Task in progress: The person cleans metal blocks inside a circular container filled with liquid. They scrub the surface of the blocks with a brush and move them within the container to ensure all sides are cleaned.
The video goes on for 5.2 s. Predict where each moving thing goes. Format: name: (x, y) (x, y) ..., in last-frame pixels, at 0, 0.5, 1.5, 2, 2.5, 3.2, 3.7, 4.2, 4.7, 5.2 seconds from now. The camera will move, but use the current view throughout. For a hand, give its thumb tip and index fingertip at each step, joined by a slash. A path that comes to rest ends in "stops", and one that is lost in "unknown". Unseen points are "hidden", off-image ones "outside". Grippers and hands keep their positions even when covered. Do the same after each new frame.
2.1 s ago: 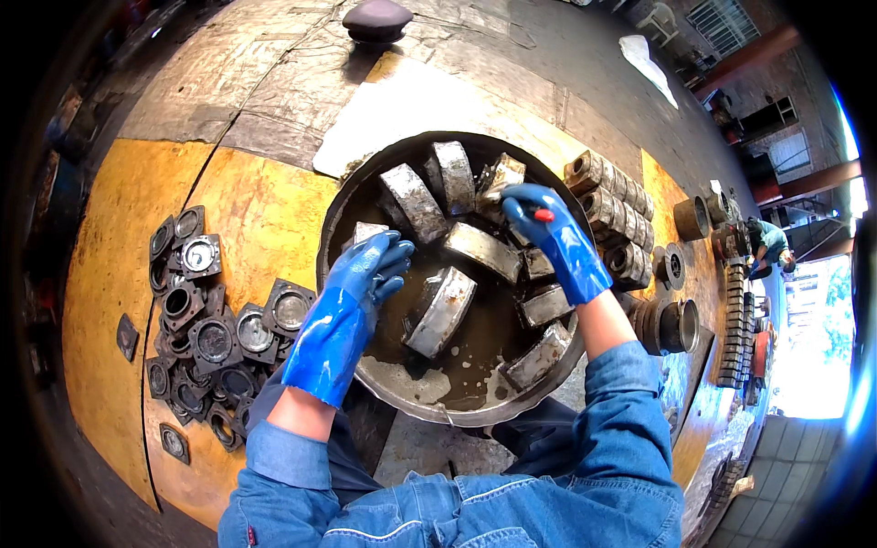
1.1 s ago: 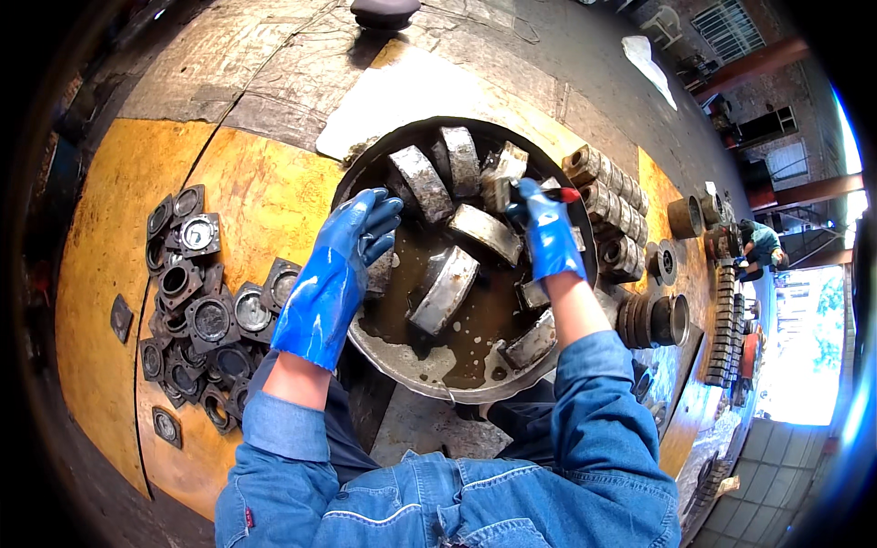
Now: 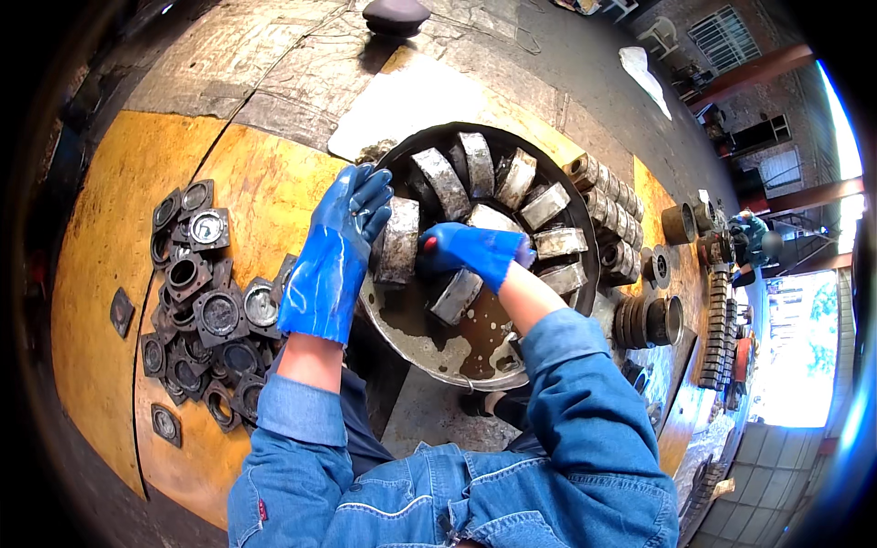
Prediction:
paintbrush with red-tipped handle: (429, 249) (501, 162) (461, 252) (479, 195) (500, 132) (524, 191) (509, 193) (438, 257) (470, 170) (480, 183)
left hand: (354, 167)/(374, 169) (365, 174)/(388, 176) (365, 170)/(389, 172) (371, 171)/(395, 174) (384, 176)/(405, 179) (378, 178)/(401, 179) (372, 173)/(397, 174) (354, 165)/(378, 166) (354, 166)/(378, 166) (370, 163)/(392, 164)
right hand: (428, 257)/(432, 251) (495, 161)/(494, 153) (457, 252)/(454, 245) (480, 199)/(475, 192) (485, 130)/(487, 128) (525, 176)/(519, 175) (512, 178)/(502, 187) (430, 266)/(432, 253) (465, 172)/(463, 167) (470, 181)/(466, 181)

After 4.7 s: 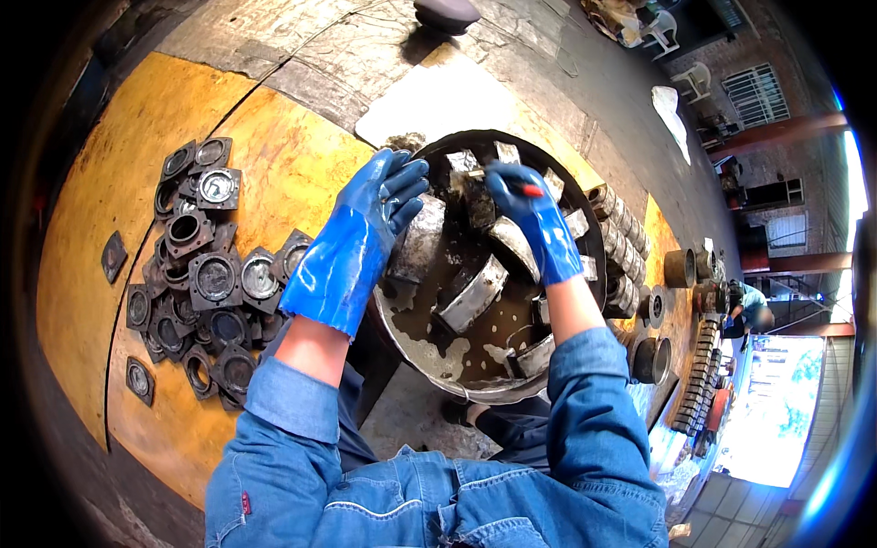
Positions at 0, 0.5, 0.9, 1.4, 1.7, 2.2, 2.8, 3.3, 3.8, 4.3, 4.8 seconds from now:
paintbrush with red-tipped handle: (493, 179) (501, 194) (456, 263) (491, 196) (474, 151) (490, 233) (475, 231) (484, 150) (480, 249) (487, 229) (461, 187)
left hand: (382, 154)/(405, 159) (399, 154)/(420, 160) (392, 157)/(414, 161) (393, 160)/(416, 163) (393, 161)/(415, 165) (389, 156)/(411, 160) (382, 155)/(405, 159) (389, 155)/(412, 159) (381, 153)/(404, 157) (357, 141)/(382, 146) (363, 140)/(388, 146)
right hand: (488, 180)/(486, 175) (491, 191)/(487, 189) (448, 261)/(446, 251) (492, 200)/(490, 189) (465, 149)/(466, 149) (483, 234)/(482, 225) (468, 237)/(465, 229) (473, 152)/(474, 149) (476, 248)/(473, 237) (471, 231)/(472, 225) (448, 194)/(451, 186)

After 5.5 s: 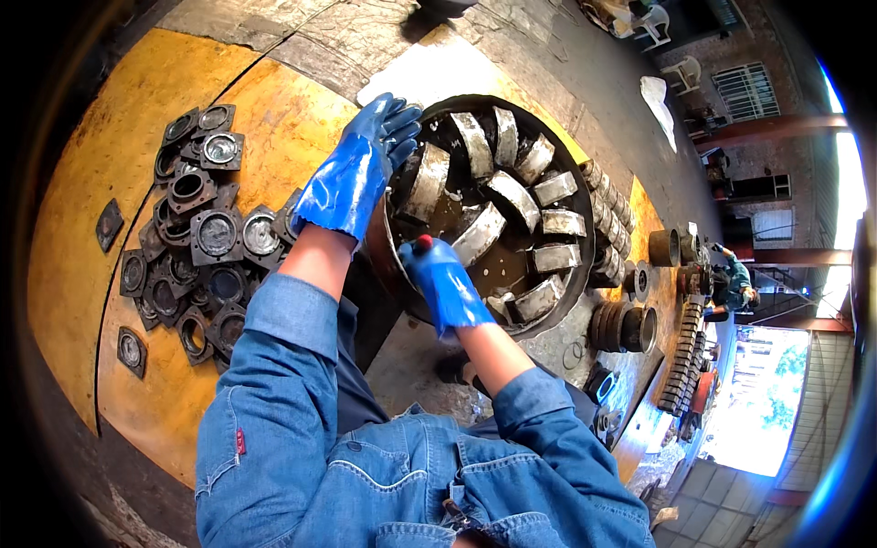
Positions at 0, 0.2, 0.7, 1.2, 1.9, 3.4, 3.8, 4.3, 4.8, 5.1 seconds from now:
paintbrush with red-tipped handle: (419, 247) (446, 238) (457, 150) (425, 237) (479, 196) (465, 159) (444, 208) (415, 241) (458, 155) (456, 143)
left hand: (383, 97)/(401, 103) (382, 96)/(402, 104) (377, 92)/(398, 101) (380, 94)/(402, 100) (388, 94)/(407, 101) (390, 88)/(414, 97) (397, 82)/(421, 91) (391, 90)/(420, 95) stops
right hand: (405, 250)/(412, 252) (428, 239)/(432, 239) (445, 153)/(445, 147) (422, 237)/(422, 227) (478, 192)/(467, 207) (449, 159)/(450, 152) (433, 196)/(433, 194) (409, 251)/(414, 250) (447, 161)/(447, 156) (444, 141)/(444, 145)

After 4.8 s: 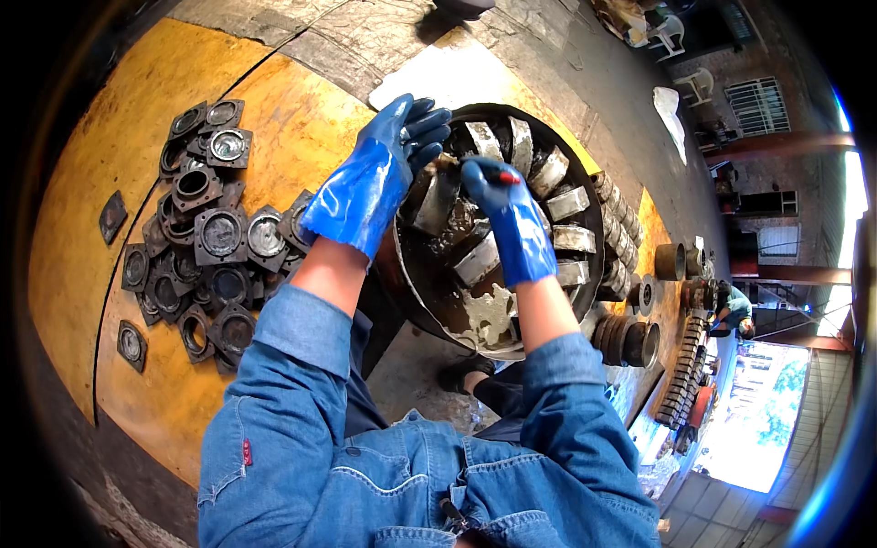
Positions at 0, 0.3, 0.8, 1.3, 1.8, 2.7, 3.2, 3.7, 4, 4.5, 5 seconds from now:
paintbrush with red-tipped handle: (476, 167) (474, 154) (431, 269) (492, 298) (527, 250) (581, 235) stops
curved silver metal block: (478, 259) (478, 259) (478, 259) (478, 259) (478, 259) (478, 259) (478, 259) (478, 259) (478, 259) (478, 259) (474, 223)
thin bent metal rod tool: hidden hidden hidden hidden hidden hidden hidden (516, 315) (548, 298) (522, 290) (505, 271)
left hand: (405, 97)/(431, 105) (408, 99)/(434, 105) (415, 101)/(441, 110) (428, 105)/(451, 115) (442, 113)/(462, 124) (478, 149)/(482, 162) (494, 219)/(487, 212) (473, 269)/(462, 256) (495, 272)/(478, 265) (487, 254)/(475, 232) (458, 246)/(445, 210)
right hand: (463, 172)/(464, 167) (462, 152)/(461, 155) (419, 263)/(421, 258) (489, 291)/(489, 278) (518, 245)/(517, 240) (589, 280)/(581, 272) (467, 342)/(456, 317) (529, 341)/(524, 331) (563, 312)/(552, 309) (525, 308)/(512, 309) (503, 298)/(498, 293)

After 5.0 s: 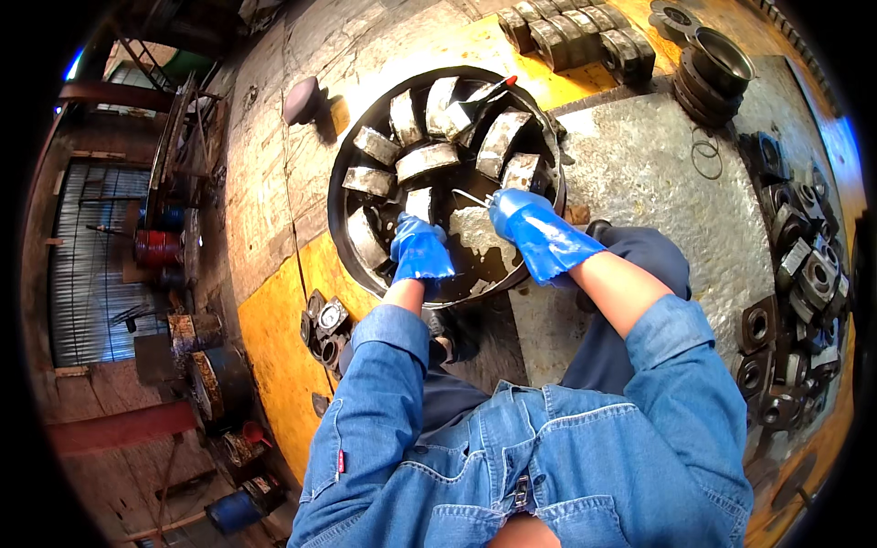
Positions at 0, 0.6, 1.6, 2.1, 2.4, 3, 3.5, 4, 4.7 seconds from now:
curved silver metal block: (421, 208) (423, 226) (419, 226) (419, 227) (419, 227) (416, 228) (417, 225) (407, 228) (417, 234)
thin bent metal rod tool: (477, 201) (468, 225) (486, 233) (476, 231) (478, 235) (471, 249) (483, 252) hidden hidden
left hand: (437, 228)/(406, 223) (437, 242)/(416, 241) (431, 246)/(412, 241) (430, 247)/(412, 242) (431, 244)/(414, 238) (435, 241)/(410, 237) (436, 239)/(413, 236) (421, 234)/(416, 232) (407, 244)/(406, 223)
right hand: (499, 218)/(501, 215) (494, 237)/(493, 232) (507, 247)/(508, 241) (502, 238)/(502, 230) (505, 249)/(508, 242) (504, 259)/(506, 254) (509, 259)/(511, 253) (546, 250)/(543, 241) (509, 84)/(514, 94)

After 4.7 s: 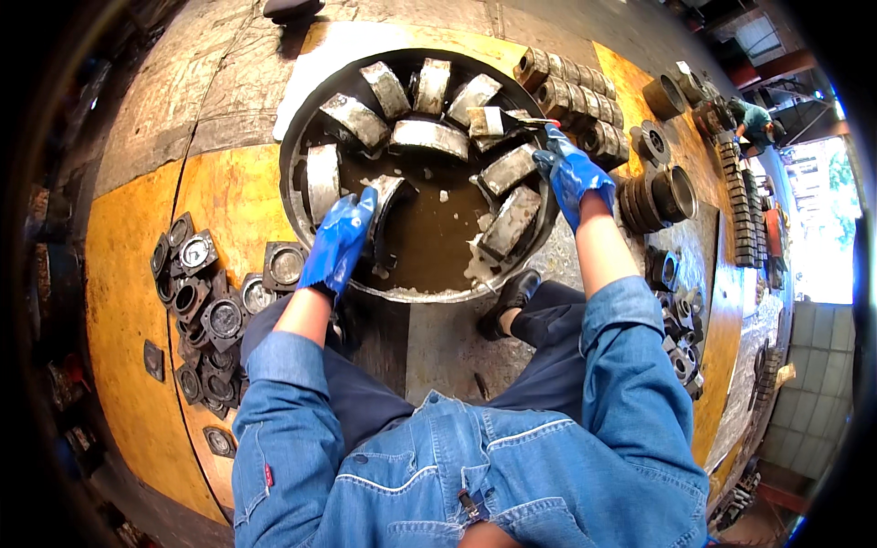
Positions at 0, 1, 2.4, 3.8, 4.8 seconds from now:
paintbrush with red-tipped handle: (511, 122) (503, 122) (424, 189) (444, 186) (407, 217)
left hand: (363, 214)/(370, 190) (356, 207)/(346, 206) (348, 210)/(355, 188) (351, 210)/(348, 199) (354, 205)/(355, 192)
right hand: (553, 128)/(540, 135) (533, 119)/(526, 122) (418, 186)/(413, 186) (433, 178)/(431, 179) (418, 203)/(409, 203)

